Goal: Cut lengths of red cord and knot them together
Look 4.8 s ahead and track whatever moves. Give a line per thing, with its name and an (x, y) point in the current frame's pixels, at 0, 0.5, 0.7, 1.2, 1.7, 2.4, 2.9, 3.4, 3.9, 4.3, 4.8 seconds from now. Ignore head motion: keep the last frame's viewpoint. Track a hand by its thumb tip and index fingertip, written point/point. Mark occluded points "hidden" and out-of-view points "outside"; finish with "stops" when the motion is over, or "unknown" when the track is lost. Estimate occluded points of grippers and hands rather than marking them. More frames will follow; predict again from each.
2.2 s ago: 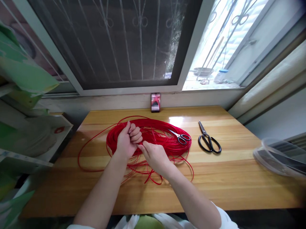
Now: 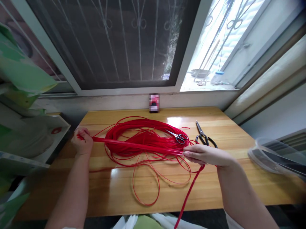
bunch of red cord strands: (139, 146) (155, 149) (153, 148) (152, 149) (151, 153) (151, 145) (151, 147) (149, 147) (146, 146) (145, 146) (148, 145)
left hand: (83, 131)/(89, 135) (152, 147)/(157, 143) (152, 147)/(153, 150) (153, 148)/(151, 154) (151, 153)/(150, 159) (140, 139)/(136, 146) (128, 140)/(127, 145) (118, 140)/(117, 144) (109, 141)/(109, 144) (105, 140)/(106, 141) (110, 138)/(114, 127)
right hand: (183, 153)/(192, 159) (157, 148)/(158, 153) (155, 149)/(157, 154) (155, 151)/(155, 156) (154, 153)/(156, 159) (166, 148)/(172, 155) (176, 150)/(185, 157) (182, 149)/(190, 156) (182, 149)/(191, 155) (183, 152)/(191, 157) (177, 147)/(184, 153)

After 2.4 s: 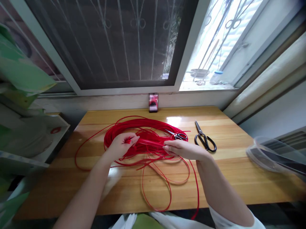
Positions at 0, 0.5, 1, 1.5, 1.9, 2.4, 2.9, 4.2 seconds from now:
bunch of red cord strands: (149, 144) (149, 146) (147, 146) (145, 145) (144, 145) (146, 144) (158, 151) (152, 146)
left hand: (138, 138)/(134, 145) (127, 139)/(126, 144) (117, 139)/(116, 143) (108, 140)/(108, 142) (104, 139)/(105, 140) (109, 137)/(113, 126) (155, 152)/(155, 154) (142, 147)/(143, 151)
right hand: (164, 147)/(171, 153) (174, 148)/(183, 155) (180, 148)/(188, 155) (180, 148)/(189, 153) (182, 151)/(189, 156) (176, 146)/(182, 151) (164, 153)/(166, 158) (164, 141)/(167, 147)

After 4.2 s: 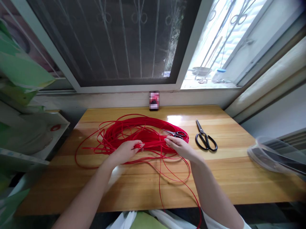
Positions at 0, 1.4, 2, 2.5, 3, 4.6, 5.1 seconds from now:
bunch of red cord strands: (153, 144) (155, 143) (145, 142) (138, 137) (135, 135) (132, 136) (111, 136)
left hand: (143, 146)/(144, 150) (155, 142)/(152, 150) (152, 140)/(154, 146) (147, 135)/(149, 139) (146, 132)/(146, 132) (137, 133)/(139, 127) unknown
right hand: (165, 140)/(169, 146) (165, 134)/(162, 136) (176, 135)/(178, 131) (180, 143)/(182, 144) unknown

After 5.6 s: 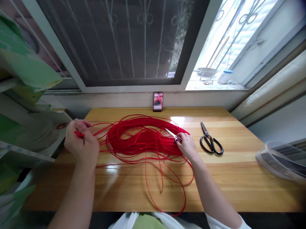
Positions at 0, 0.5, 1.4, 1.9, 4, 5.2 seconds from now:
bunch of red cord strands: (86, 135) (111, 132) (142, 150) (134, 145) (169, 174) (163, 147)
small black-handled scissors: (177, 138) (195, 145) (199, 153) stops
left hand: (80, 123)/(95, 128) (111, 120)/(118, 127) (135, 117)/(138, 129) (100, 107)/(104, 116) (150, 170)/(148, 175) (140, 146)/(137, 146)
right hand: (178, 140)/(177, 137) (196, 148)/(198, 147) (144, 148)/(145, 156) (154, 166)/(160, 174) (186, 149)/(188, 146) (193, 127)/(192, 134)

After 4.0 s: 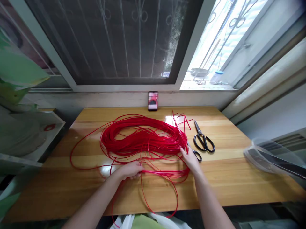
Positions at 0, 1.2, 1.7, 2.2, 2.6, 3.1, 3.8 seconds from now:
bunch of red cord strands: (165, 173) (159, 147) (156, 145) (154, 140) (149, 135) (154, 145) (155, 145)
left hand: (145, 171)/(143, 176) (135, 146)/(132, 147) unknown
right hand: (181, 147)/(183, 145) (188, 126)/(187, 133) (217, 119)/(210, 127) unknown

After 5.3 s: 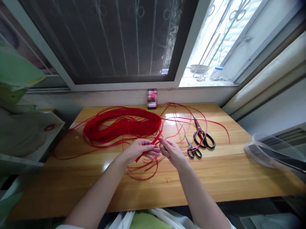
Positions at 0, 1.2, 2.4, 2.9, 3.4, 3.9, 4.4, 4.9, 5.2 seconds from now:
bunch of red cord strands: (156, 141) (159, 141) (153, 141) (151, 141) (149, 141) (146, 144) (146, 146) (148, 149) (148, 148)
left hand: (156, 146)/(158, 148) (157, 145)/(156, 153) (153, 143)/(152, 149) (152, 143)/(151, 149) (152, 140)/(153, 145) (149, 136)/(149, 141) (147, 143)/(148, 145) (153, 144)/(153, 148) (152, 142)/(153, 144)
right hand: (161, 139)/(156, 143) (158, 135)/(158, 141) (148, 153)/(147, 146) (150, 151)/(145, 146) (149, 153)/(149, 159) (150, 157)/(152, 164) (160, 148)/(158, 148) (174, 150)/(158, 136) (156, 152)/(156, 139)

